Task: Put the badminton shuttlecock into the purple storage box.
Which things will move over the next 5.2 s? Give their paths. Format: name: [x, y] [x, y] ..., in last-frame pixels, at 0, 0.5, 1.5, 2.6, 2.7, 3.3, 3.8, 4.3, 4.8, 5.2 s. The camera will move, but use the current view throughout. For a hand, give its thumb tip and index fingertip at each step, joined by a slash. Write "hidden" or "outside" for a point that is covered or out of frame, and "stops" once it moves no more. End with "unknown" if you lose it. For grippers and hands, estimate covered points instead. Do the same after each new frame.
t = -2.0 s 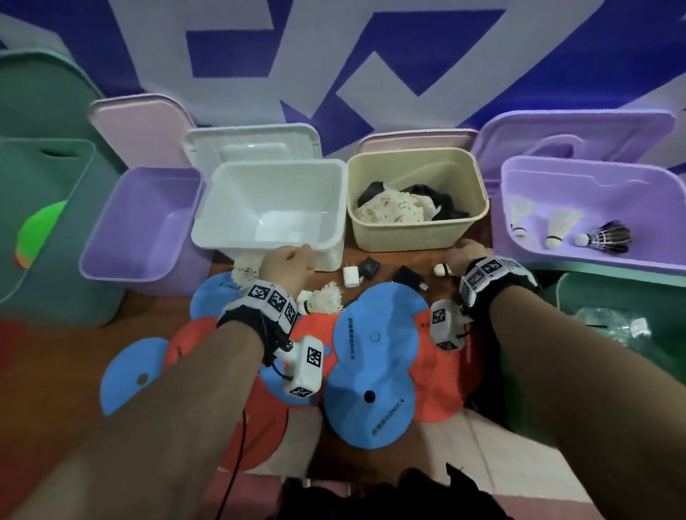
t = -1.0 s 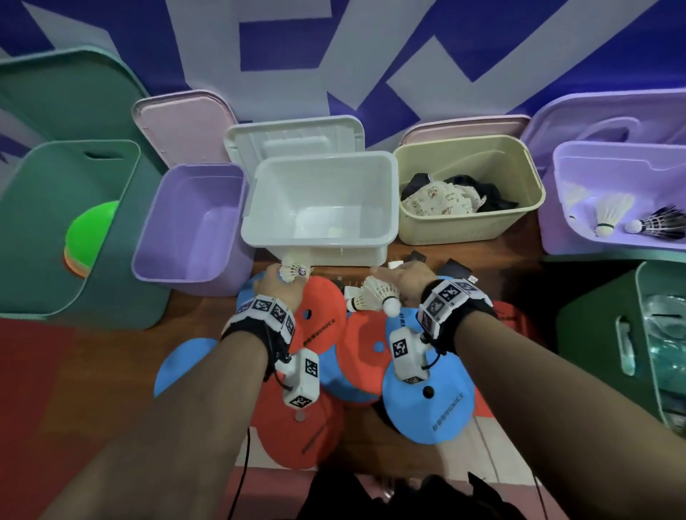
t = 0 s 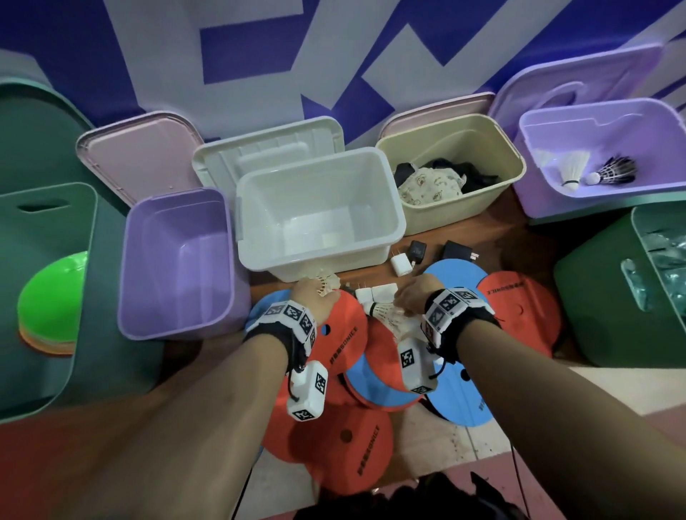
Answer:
white feather shuttlecock: [327, 284] [344, 275] [444, 291] [360, 340] [353, 355] [330, 396] [339, 301] [462, 121] [655, 35] outside
white feather shuttlecock: [388, 316] [402, 294] [447, 468] [447, 468] [447, 468] [424, 467] [397, 337] [518, 176] outside [675, 133]
left hand: [330, 288]/[322, 293] [367, 278]/[350, 271] [438, 305]/[429, 287] [366, 347]/[339, 331] [361, 361]/[336, 349] [337, 397]/[324, 395] [351, 305]/[330, 317] [472, 143]/[446, 147] [632, 79]/[603, 96] [664, 94]/[646, 88]
right hand: [397, 290]/[395, 286] [419, 278]/[410, 271] [467, 339]/[471, 337] [414, 392]/[397, 386] [407, 410]/[392, 396] [398, 431]/[373, 420] [412, 321]/[393, 308] [535, 185]/[524, 165] outside outside

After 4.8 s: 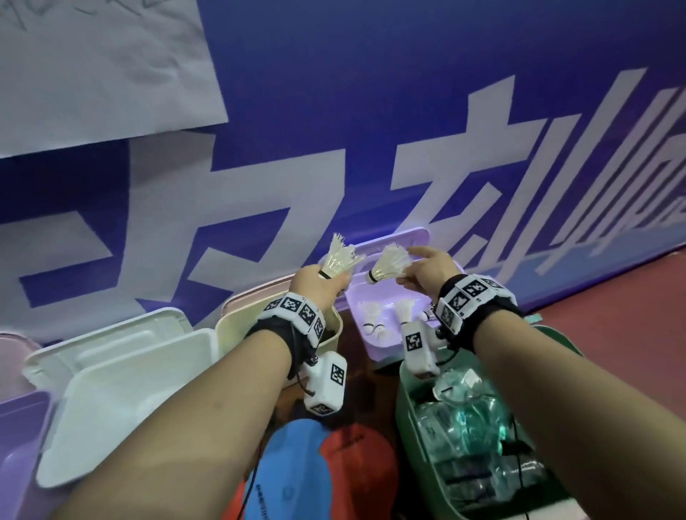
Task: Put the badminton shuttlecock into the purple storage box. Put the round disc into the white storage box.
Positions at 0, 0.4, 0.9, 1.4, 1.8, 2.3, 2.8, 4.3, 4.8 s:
white feather shuttlecock: [338, 258] [398, 287] hidden hidden hidden hidden hidden hidden hidden
white feather shuttlecock: [389, 264] [423, 294] hidden hidden hidden hidden hidden hidden hidden
red flat disc: outside outside outside outside outside outside outside [326, 472] [348, 473]
left hand: [350, 277]/[342, 286] [395, 275]/[388, 269] [308, 300]/[300, 294] [132, 430]/[136, 436] outside outside outside [298, 474]/[298, 459] [322, 476]/[317, 436]
right hand: [411, 272]/[408, 252] [437, 271]/[438, 258] [339, 289]/[337, 286] [193, 397]/[190, 404] [142, 496]/[142, 496] outside/[185, 483] [170, 510]/[164, 503] [358, 453]/[357, 436] [379, 459]/[382, 445]

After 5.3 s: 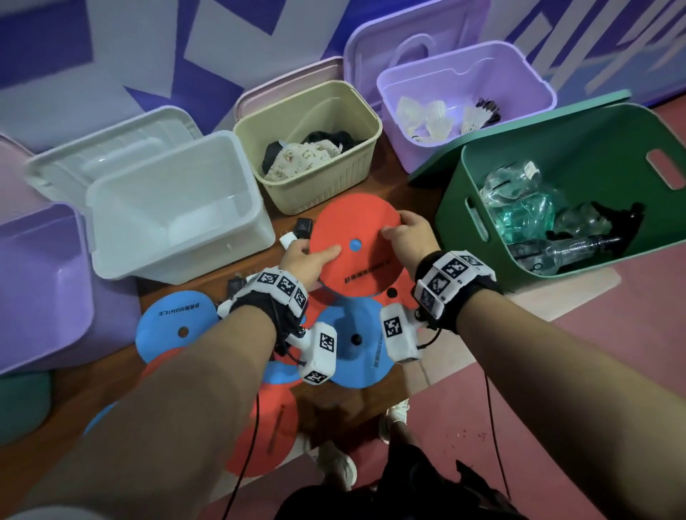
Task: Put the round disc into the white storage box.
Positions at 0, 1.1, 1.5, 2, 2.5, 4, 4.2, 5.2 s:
red flat disc: [356, 244] [362, 313] [394, 285] [376, 275] [361, 267] [294, 316] [302, 324] [242, 333]
red flat disc: [392, 292] [397, 285] [410, 245] [387, 210] [349, 204] hidden hidden hidden
blue flat disc: [357, 341] [357, 341] [394, 332] [388, 318] hidden hidden hidden hidden
blue flat disc: [279, 372] [279, 372] [279, 372] [279, 372] [279, 372] [332, 339] [248, 326] hidden
left hand: [341, 246]/[325, 247] [341, 293]/[333, 293] [379, 272]/[369, 255] [362, 236]/[347, 238] [334, 246]/[320, 241] [262, 313]/[253, 312] [266, 334]/[236, 328] [213, 339]/[189, 338]
right hand: [380, 231]/[375, 225] [390, 312]/[396, 313] [418, 287]/[429, 285] [396, 246]/[396, 240] [370, 237]/[369, 229] [302, 287]/[309, 275] [315, 294]/[321, 286] [235, 310]/[236, 285]

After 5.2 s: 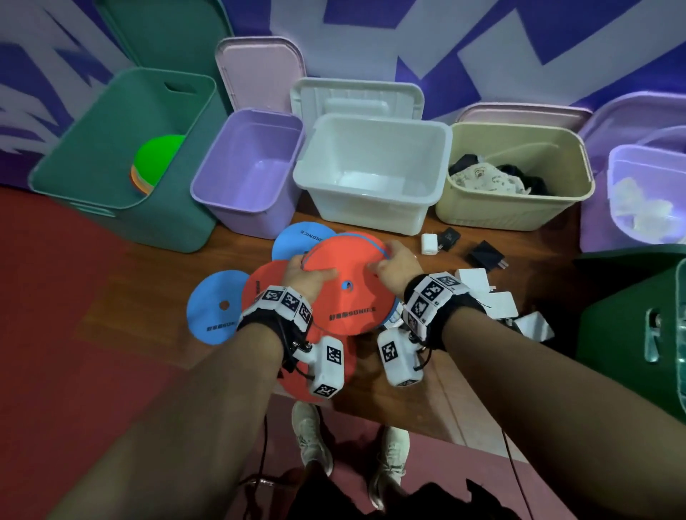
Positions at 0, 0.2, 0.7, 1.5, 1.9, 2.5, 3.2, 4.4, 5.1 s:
red flat disc: [346, 286] [305, 290] [275, 298] [290, 305] [301, 350] [305, 352] [293, 327] [226, 311] [294, 295]
left hand: [337, 273]/[318, 261] [303, 272]/[287, 271] [268, 283]/[252, 281] [278, 289]/[258, 286] [297, 331]/[280, 325] [314, 339]/[286, 330] [278, 317]/[258, 307] [210, 296]/[198, 288] [285, 274]/[279, 264]
right hand: [366, 263]/[376, 245] [322, 268]/[333, 258] [294, 275]/[305, 272] [306, 275]/[312, 281] [315, 317]/[325, 316] [318, 322]/[326, 323] [304, 299]/[307, 297] [230, 282]/[253, 272] [313, 273]/[328, 268]

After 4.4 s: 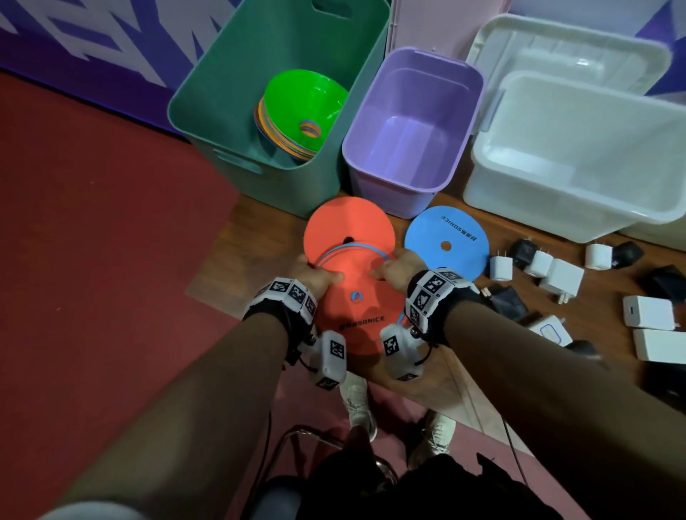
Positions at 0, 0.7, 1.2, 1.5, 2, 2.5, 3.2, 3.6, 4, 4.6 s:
red flat disc: [356, 297] [431, 293] [432, 292] [435, 299] [434, 264] [411, 270] [428, 244] [546, 173] [631, 140] [581, 145]
left hand: [339, 276]/[320, 263] [429, 266]/[414, 252] [433, 265]/[409, 228] [433, 279]/[428, 247] [424, 257]/[420, 224] [411, 252]/[407, 229] [432, 197]/[416, 188] [580, 81]/[535, 80] [655, 80]/[620, 49] [598, 93]/[584, 80]
right hand: [372, 269]/[389, 257] [468, 274]/[476, 268] [469, 275]/[478, 270] [467, 277]/[470, 277] [461, 258]/[488, 230] [440, 252]/[445, 234] [455, 220]/[465, 205] [618, 117]/[613, 119] outside [641, 100]/[632, 108]

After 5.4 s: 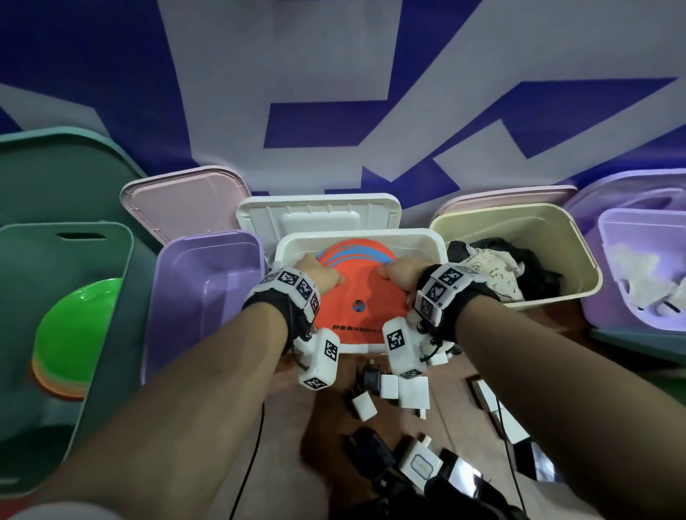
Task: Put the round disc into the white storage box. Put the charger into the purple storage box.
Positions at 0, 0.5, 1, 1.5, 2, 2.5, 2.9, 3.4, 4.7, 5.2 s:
white charger with oval marking: [421, 464] [421, 464] [421, 464] [421, 464] [421, 464] [421, 464] [423, 466] [403, 446] [400, 435] [400, 437]
black chargers: [461, 477] [461, 477] [461, 477] [461, 477] [461, 477] [461, 477] [444, 487] [439, 446] [448, 436] [462, 439]
black chargers: [371, 454] [371, 454] [371, 454] [371, 454] [371, 454] [371, 454] [406, 482] [343, 434] [346, 429] [348, 429]
left hand: [352, 279]/[338, 277] [336, 267]/[333, 267] [329, 284]/[322, 276] [295, 278]/[292, 257] [314, 366]/[318, 335] [423, 470]/[406, 411] outside/[430, 445] [412, 482]/[412, 430] [417, 463]/[396, 416] [421, 461]/[396, 416]
right hand: [378, 270]/[384, 272] [386, 268]/[383, 270] [384, 288]/[378, 278] [380, 294]/[373, 315] [395, 409]/[401, 383] [472, 454]/[472, 434] outside/[451, 448] [439, 508]/[441, 434] [444, 491]/[453, 425] [460, 486]/[474, 427]

